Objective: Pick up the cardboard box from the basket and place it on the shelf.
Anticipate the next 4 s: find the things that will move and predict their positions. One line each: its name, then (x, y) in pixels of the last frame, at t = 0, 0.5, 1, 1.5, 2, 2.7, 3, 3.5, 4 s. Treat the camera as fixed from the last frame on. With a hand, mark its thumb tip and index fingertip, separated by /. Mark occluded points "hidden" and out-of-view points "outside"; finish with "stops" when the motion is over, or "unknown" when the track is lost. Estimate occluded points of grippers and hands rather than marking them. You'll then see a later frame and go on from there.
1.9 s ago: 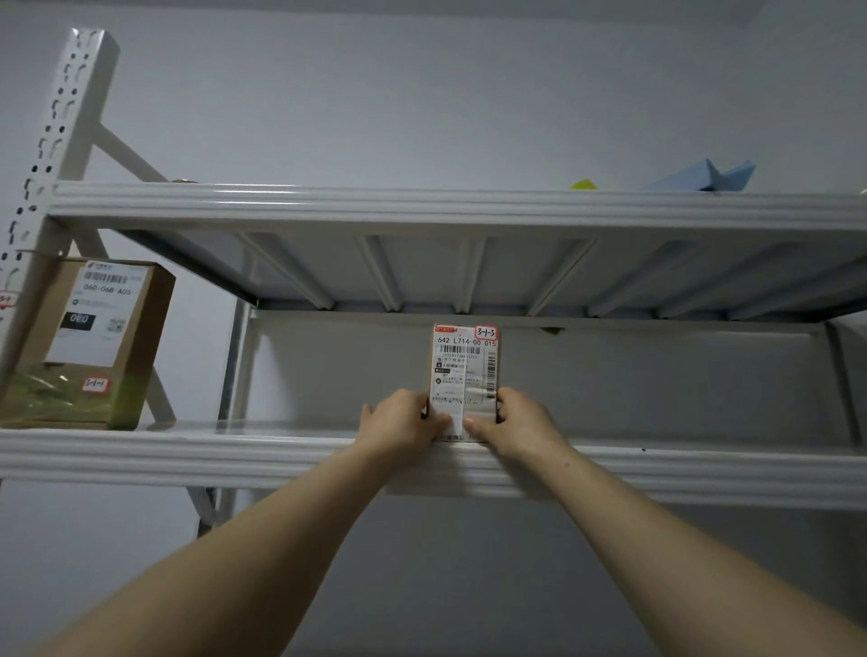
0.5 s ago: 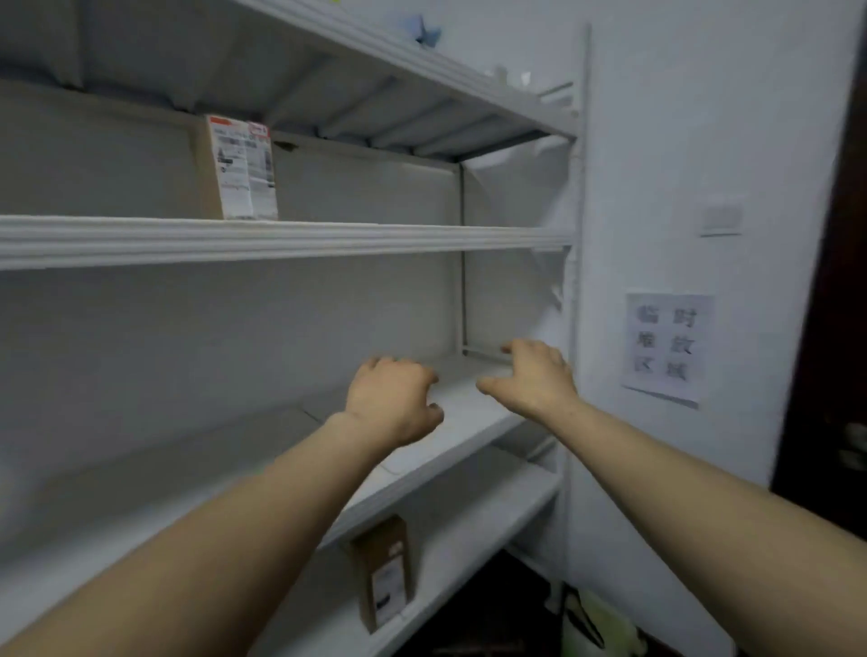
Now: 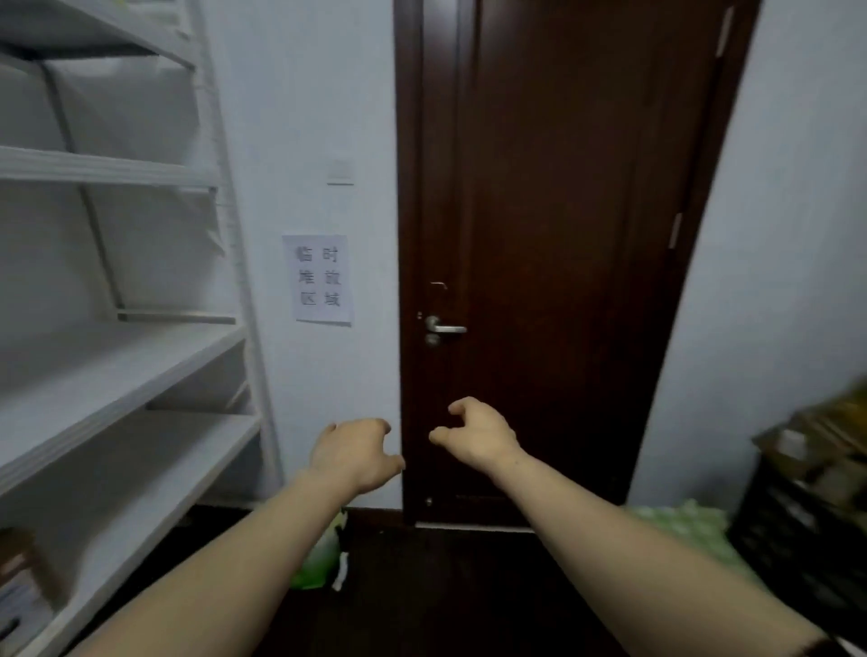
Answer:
large cardboard box with blue-and-white label: hidden outside outside outside outside outside outside (815, 444) (727, 424)
left hand: (403, 453)/(389, 418) outside outside outside outside outside (793, 480)/(790, 463) (707, 466)/(703, 444) (626, 447)/(630, 429)
right hand: (428, 428)/(449, 401) outside outside outside outside outside outside/(831, 427) (754, 477)/(743, 404) (673, 450)/(669, 378)

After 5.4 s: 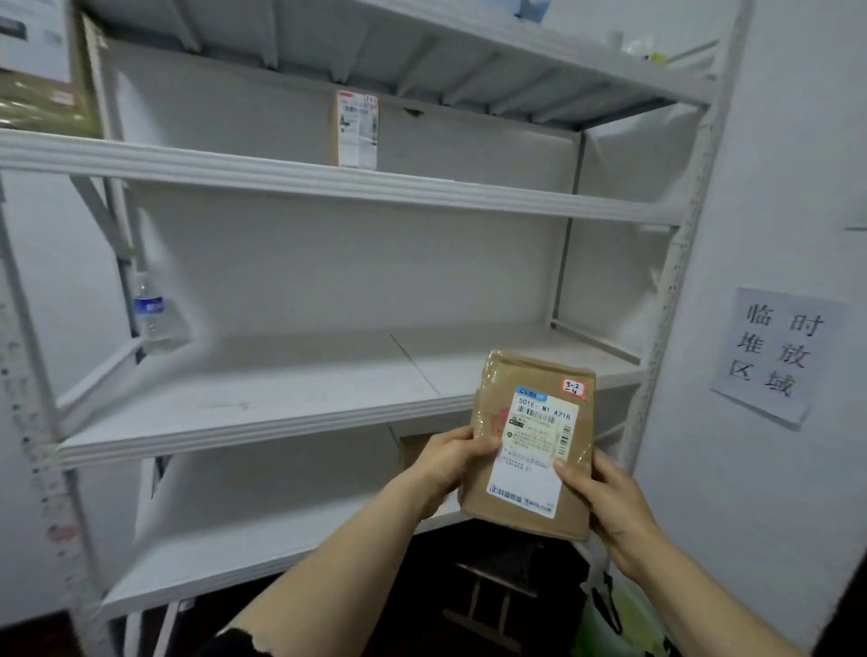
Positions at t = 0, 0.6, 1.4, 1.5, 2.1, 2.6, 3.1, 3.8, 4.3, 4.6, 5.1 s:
large cardboard box with blue-and-white label: (530, 444) (421, 381) (391, 364) (391, 364) (387, 355) stops
left hand: (500, 448)/(507, 437) (403, 399)/(405, 380) (373, 385)/(370, 363) (378, 392)/(371, 377) (374, 386)/(365, 379) (377, 398)/(354, 368) (497, 524)/(498, 468) unknown
right hand: (554, 469)/(555, 448) (437, 396)/(441, 375) (402, 386)/(407, 369) (402, 390)/(408, 370) (403, 383)/(407, 362) (436, 408)/(451, 393) (537, 537)/(575, 532) unknown

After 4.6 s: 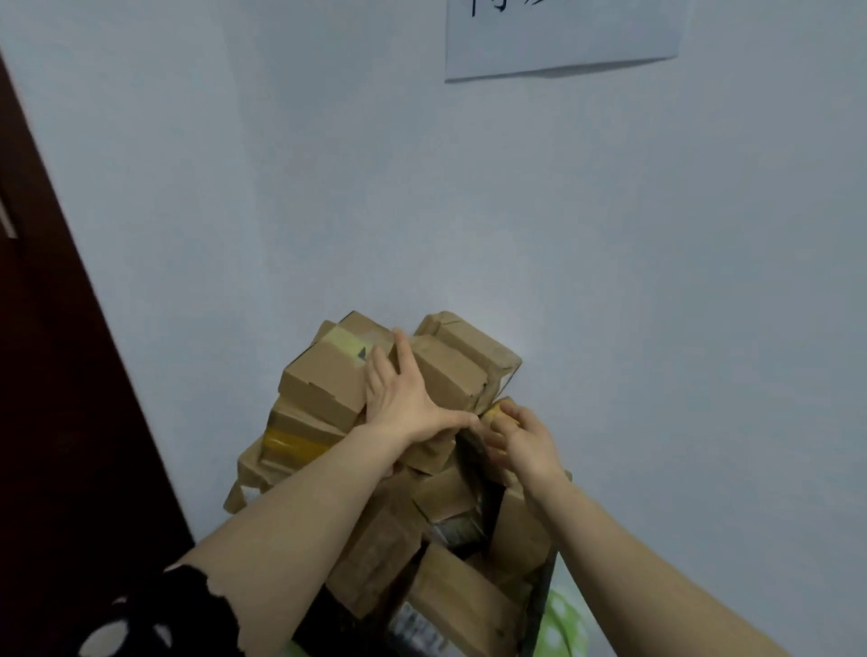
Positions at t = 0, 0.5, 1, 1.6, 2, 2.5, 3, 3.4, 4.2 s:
small cardboard box with 3-1-2 sticker: (447, 375) (445, 382) (329, 466) outside outside outside outside outside hidden
left hand: (480, 416)/(392, 325) (475, 399)/(384, 320) (332, 482)/(318, 480) outside outside outside outside outside unknown
right hand: (497, 413)/(498, 404) (507, 389)/(490, 398) (339, 524)/(375, 435) (119, 650)/(129, 570) outside outside outside outside unknown

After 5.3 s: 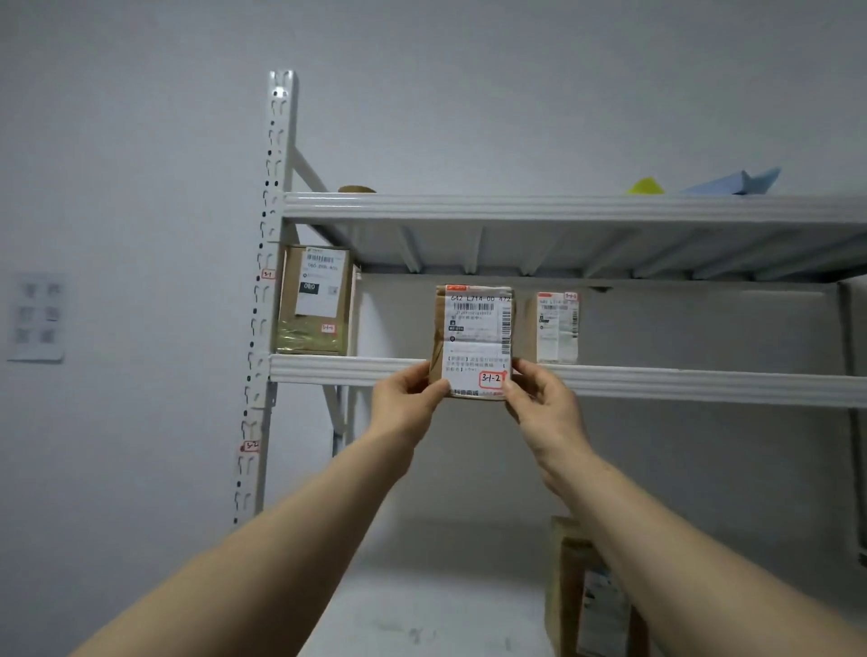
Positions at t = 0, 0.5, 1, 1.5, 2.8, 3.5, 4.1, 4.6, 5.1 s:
small cardboard box with 3-1-2 sticker: (474, 341) (464, 317) (426, 314) (391, 322) (368, 326) hidden hidden hidden hidden
left hand: (448, 384)/(451, 364) (440, 351)/(441, 335) (405, 337)/(407, 333) (370, 347)/(373, 337) (513, 394)/(528, 386) unknown
right hand: (502, 380)/(501, 357) (487, 358)/(485, 331) (437, 343)/(436, 332) (393, 338)/(406, 338) (559, 362)/(566, 346) unknown

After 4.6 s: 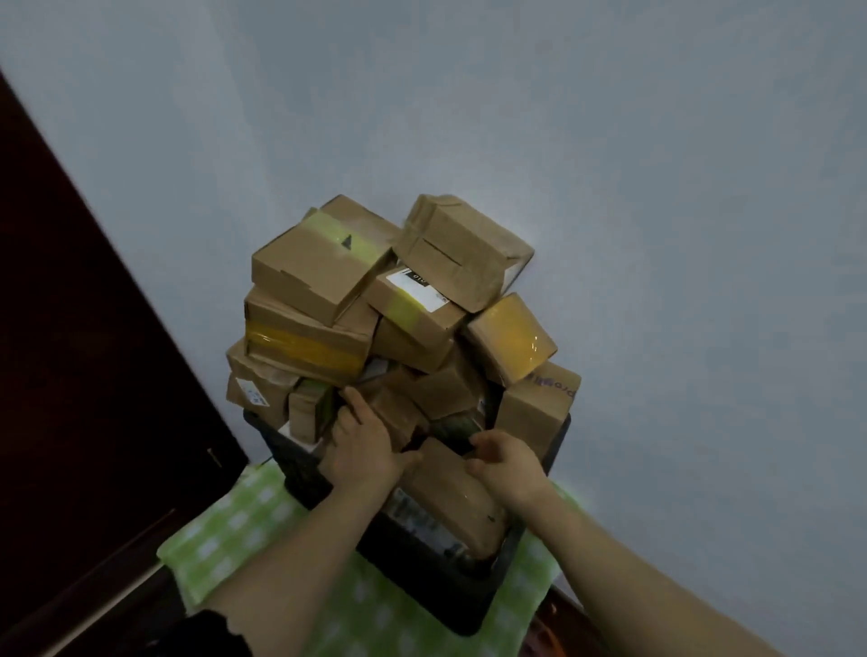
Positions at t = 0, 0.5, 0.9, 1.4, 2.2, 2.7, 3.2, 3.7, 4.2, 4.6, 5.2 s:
small taped cardboard box with 3-3-7 sticker: (383, 423) (366, 429) (245, 438) (47, 491) outside outside hidden hidden hidden hidden hidden
left hand: (425, 447)/(343, 385) (363, 418)/(300, 391) (169, 463)/(174, 449) outside outside outside unknown
right hand: (468, 458)/(471, 436) (416, 428)/(425, 417) (265, 469)/(290, 430) (102, 554)/(93, 424) outside outside unknown

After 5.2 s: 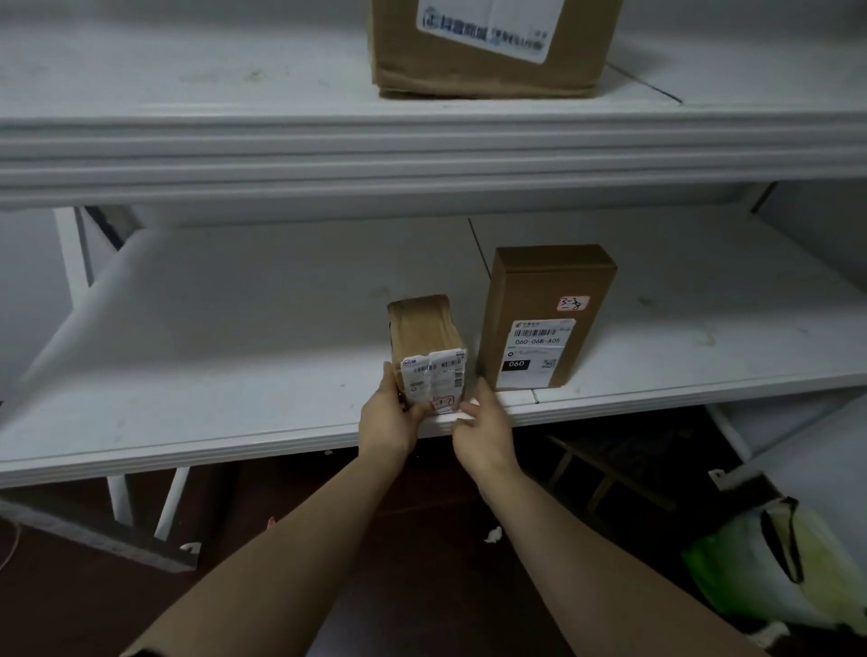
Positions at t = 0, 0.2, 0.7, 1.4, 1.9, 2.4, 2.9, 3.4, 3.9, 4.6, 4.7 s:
small taped cardboard box with 3-3-7 sticker: (427, 355) (439, 351) (456, 339) (504, 330) hidden hidden hidden hidden hidden hidden hidden
left hand: (428, 404)/(406, 377) (441, 400)/(410, 360) (448, 388)/(430, 362) outside/(832, 631) unknown
right hand: (459, 424)/(470, 376) (491, 436)/(504, 394) (474, 432)/(472, 384) outside unknown

